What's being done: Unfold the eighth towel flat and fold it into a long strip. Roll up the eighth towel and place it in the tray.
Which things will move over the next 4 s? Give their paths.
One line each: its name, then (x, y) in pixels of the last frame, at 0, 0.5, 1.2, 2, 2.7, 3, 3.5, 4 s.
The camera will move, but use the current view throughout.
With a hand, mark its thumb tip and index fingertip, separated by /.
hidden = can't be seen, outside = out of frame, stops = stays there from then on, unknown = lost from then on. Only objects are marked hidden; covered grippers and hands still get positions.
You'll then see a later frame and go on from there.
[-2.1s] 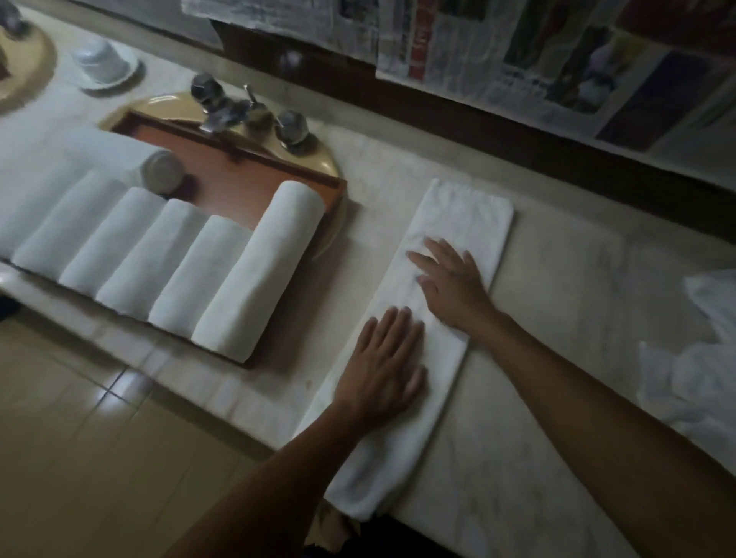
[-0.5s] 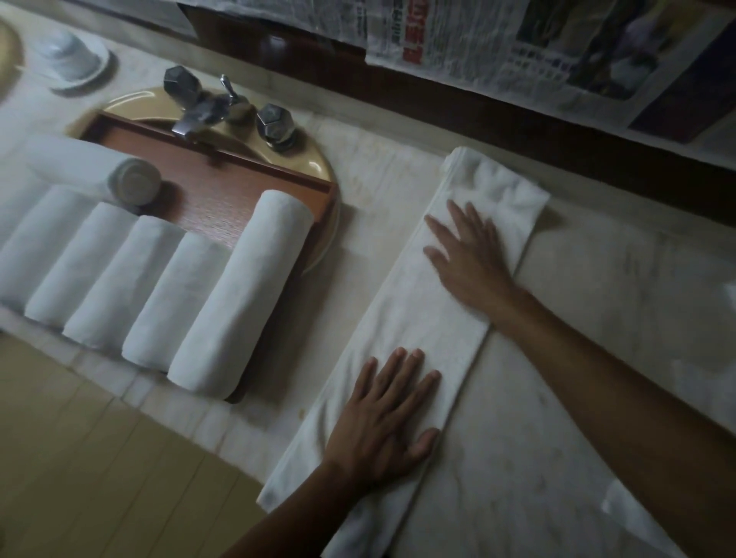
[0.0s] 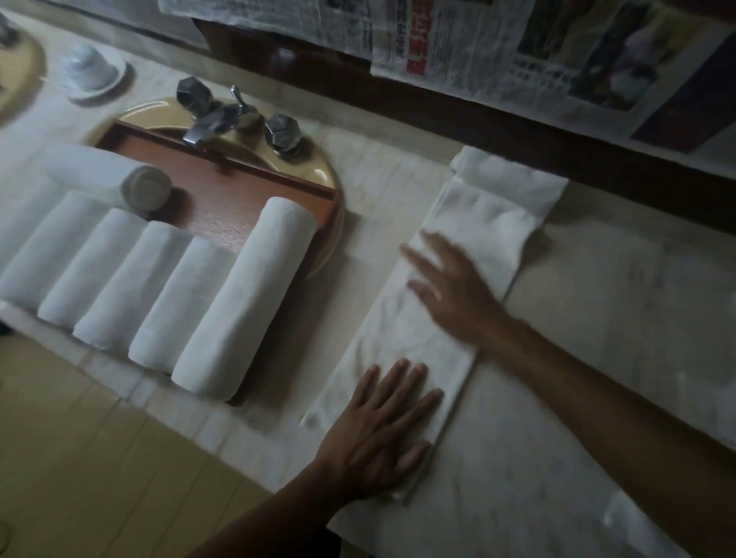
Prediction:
white hand towel: (435, 311) (439, 307) (425, 326) (432, 357) (433, 388) stops
left hand: (422, 439)/(431, 387) (427, 432)/(436, 381) (335, 403)/(323, 394) (342, 493)/(362, 435) (293, 525)/(336, 531) (313, 519)/(330, 513) (328, 500)/(338, 493) (309, 533)/(337, 527)
right hand: (413, 276)/(409, 247) (448, 227)/(449, 200) (390, 485)/(391, 462) (379, 523)/(417, 471) outside outside outside/(415, 556) outside/(389, 549)

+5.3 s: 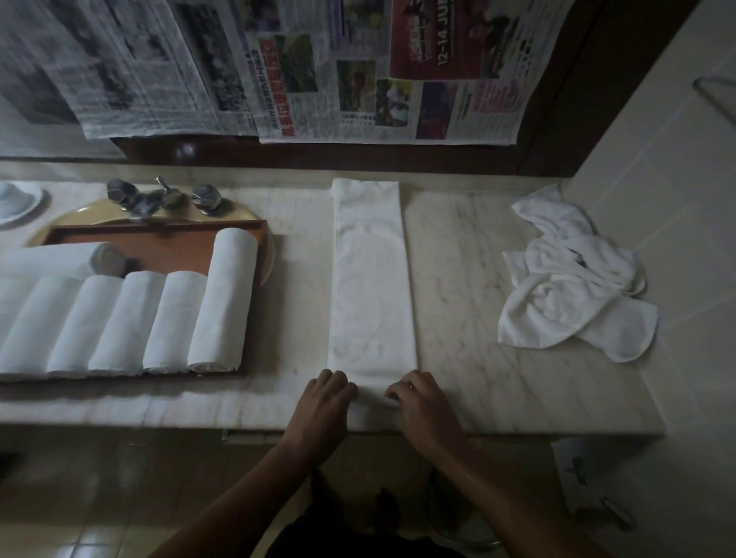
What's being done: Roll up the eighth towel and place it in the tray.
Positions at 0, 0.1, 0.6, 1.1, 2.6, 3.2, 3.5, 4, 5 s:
left hand: (334, 411)/(351, 403) (336, 419)/(353, 400) (329, 393)/(339, 383) (336, 379)/(331, 374) (329, 382)/(333, 375) (359, 415)/(366, 368) (322, 402)/(347, 354) (327, 397)/(334, 381) (337, 401)/(350, 347)
right hand: (405, 405)/(390, 396) (407, 408)/(390, 392) (406, 398)/(396, 385) (411, 401)/(386, 387) (409, 381)/(397, 374) (390, 404)/(380, 370) (408, 393)/(383, 354) (396, 397)/(392, 385) (380, 401)/(365, 360)

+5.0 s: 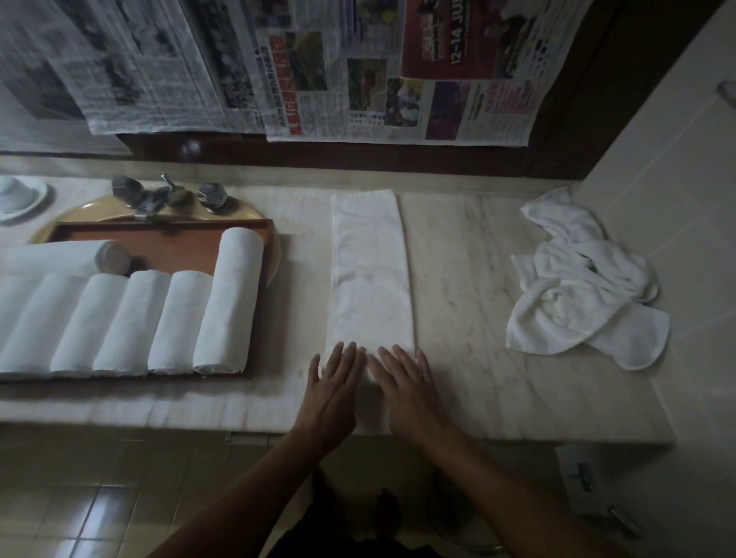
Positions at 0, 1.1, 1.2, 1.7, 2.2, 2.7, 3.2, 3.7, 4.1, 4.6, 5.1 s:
white hand towel: (371, 297) (369, 316) (370, 316) (369, 311) (366, 332) (365, 326) (365, 319) (364, 336) (362, 347) (358, 342) (355, 337)
left hand: (343, 405)/(357, 351) (333, 393)/(331, 382) (334, 386)/(331, 379) (352, 395)/(355, 349) (336, 419)/(337, 395) (334, 382)/(332, 372) (338, 401)/(349, 355) (337, 406)/(346, 367) (345, 405)/(344, 377) (340, 385)/(332, 371) (330, 363)/(327, 365)
right hand: (386, 406)/(372, 363) (396, 389)/(394, 379) (401, 395)/(384, 382) (391, 404)/(373, 358) (387, 423)/(384, 390) (387, 383)/(384, 371) (380, 404)/(367, 357) (377, 406)/(371, 369) (373, 398)/(374, 375) (362, 406)/(361, 369) (360, 384)/(356, 361)

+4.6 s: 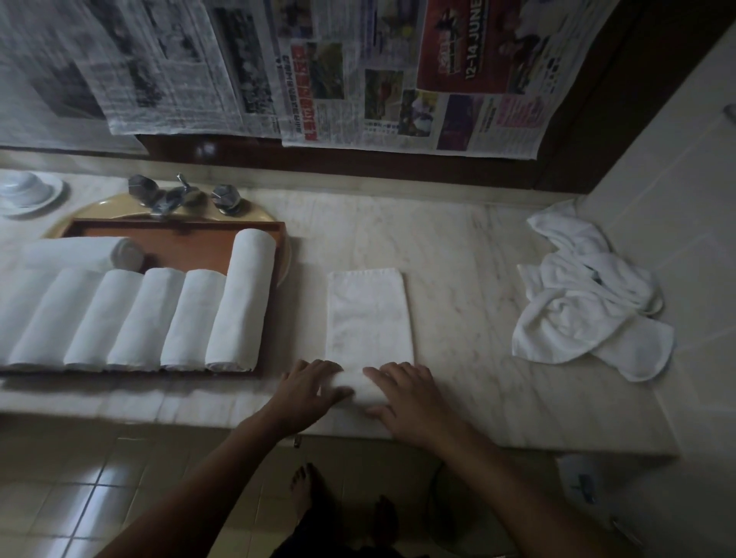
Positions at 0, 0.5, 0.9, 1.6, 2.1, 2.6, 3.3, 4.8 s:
white hand towel: (368, 345) (365, 340) (365, 333) (366, 352) (367, 344) (361, 342) (358, 365) (324, 338)
left hand: (350, 387)/(341, 373) (340, 365)/(336, 367) (340, 360)/(330, 340) (348, 406)/(356, 362) (359, 358)/(354, 347) (348, 340)/(341, 333) (340, 360)/(335, 365) (282, 322)/(271, 314)
right hand: (371, 408)/(369, 371) (368, 386)/(365, 363) (384, 408)/(364, 345) (365, 388)/(372, 358) (373, 369)/(375, 348) (377, 378)/(369, 333) (366, 429)/(353, 374) (376, 319)/(390, 300)

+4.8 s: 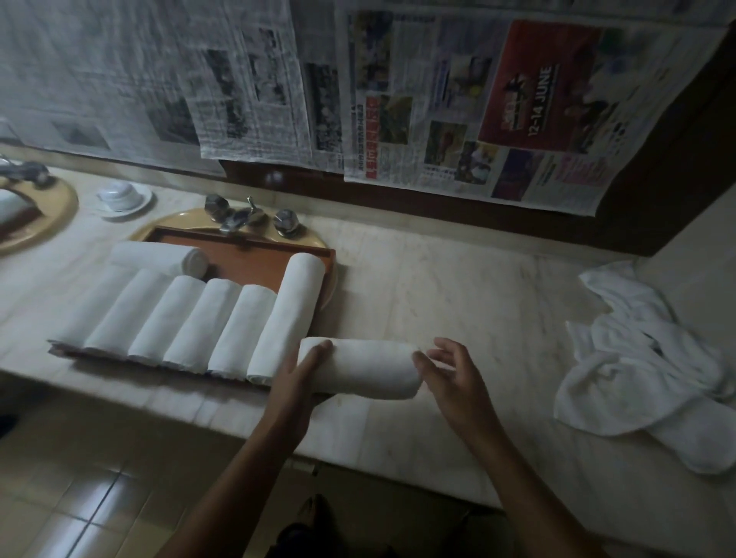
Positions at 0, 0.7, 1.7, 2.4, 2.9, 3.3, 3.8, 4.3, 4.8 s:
white hand towel: (362, 368) (244, 257) (220, 251) (227, 240) (235, 269) stops
left hand: (326, 346)/(315, 337) (216, 242)/(209, 234) (208, 219)/(210, 223) (216, 214)/(213, 217) (220, 262)/(234, 256) (218, 260)/(237, 255) (212, 267)/(231, 251) (236, 253)/(247, 230) (416, 287)/(430, 266)
right hand: (415, 357)/(431, 339) (302, 248)/(297, 255) (244, 239)/(253, 236) (230, 251)/(243, 238) (246, 271)/(253, 267) (254, 278)/(260, 261) (264, 283)/(257, 253) (318, 298)/(317, 284) (530, 362)/(535, 345)

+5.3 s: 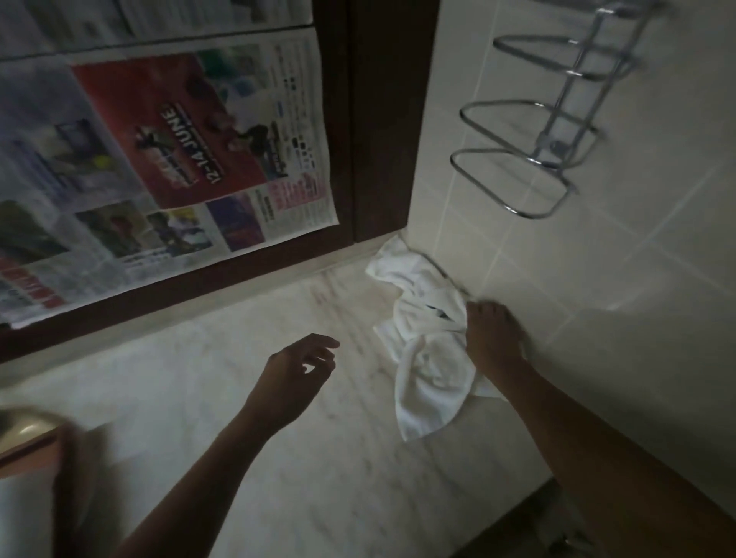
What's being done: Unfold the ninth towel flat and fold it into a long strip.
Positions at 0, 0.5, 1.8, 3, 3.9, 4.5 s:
white hand towel: (428, 293) (406, 277) outside outside outside outside
left hand: (328, 363)/(340, 348) (358, 305)/(338, 266) outside outside unknown
right hand: (478, 340)/(480, 319) (420, 245)/(425, 239) outside outside outside outside

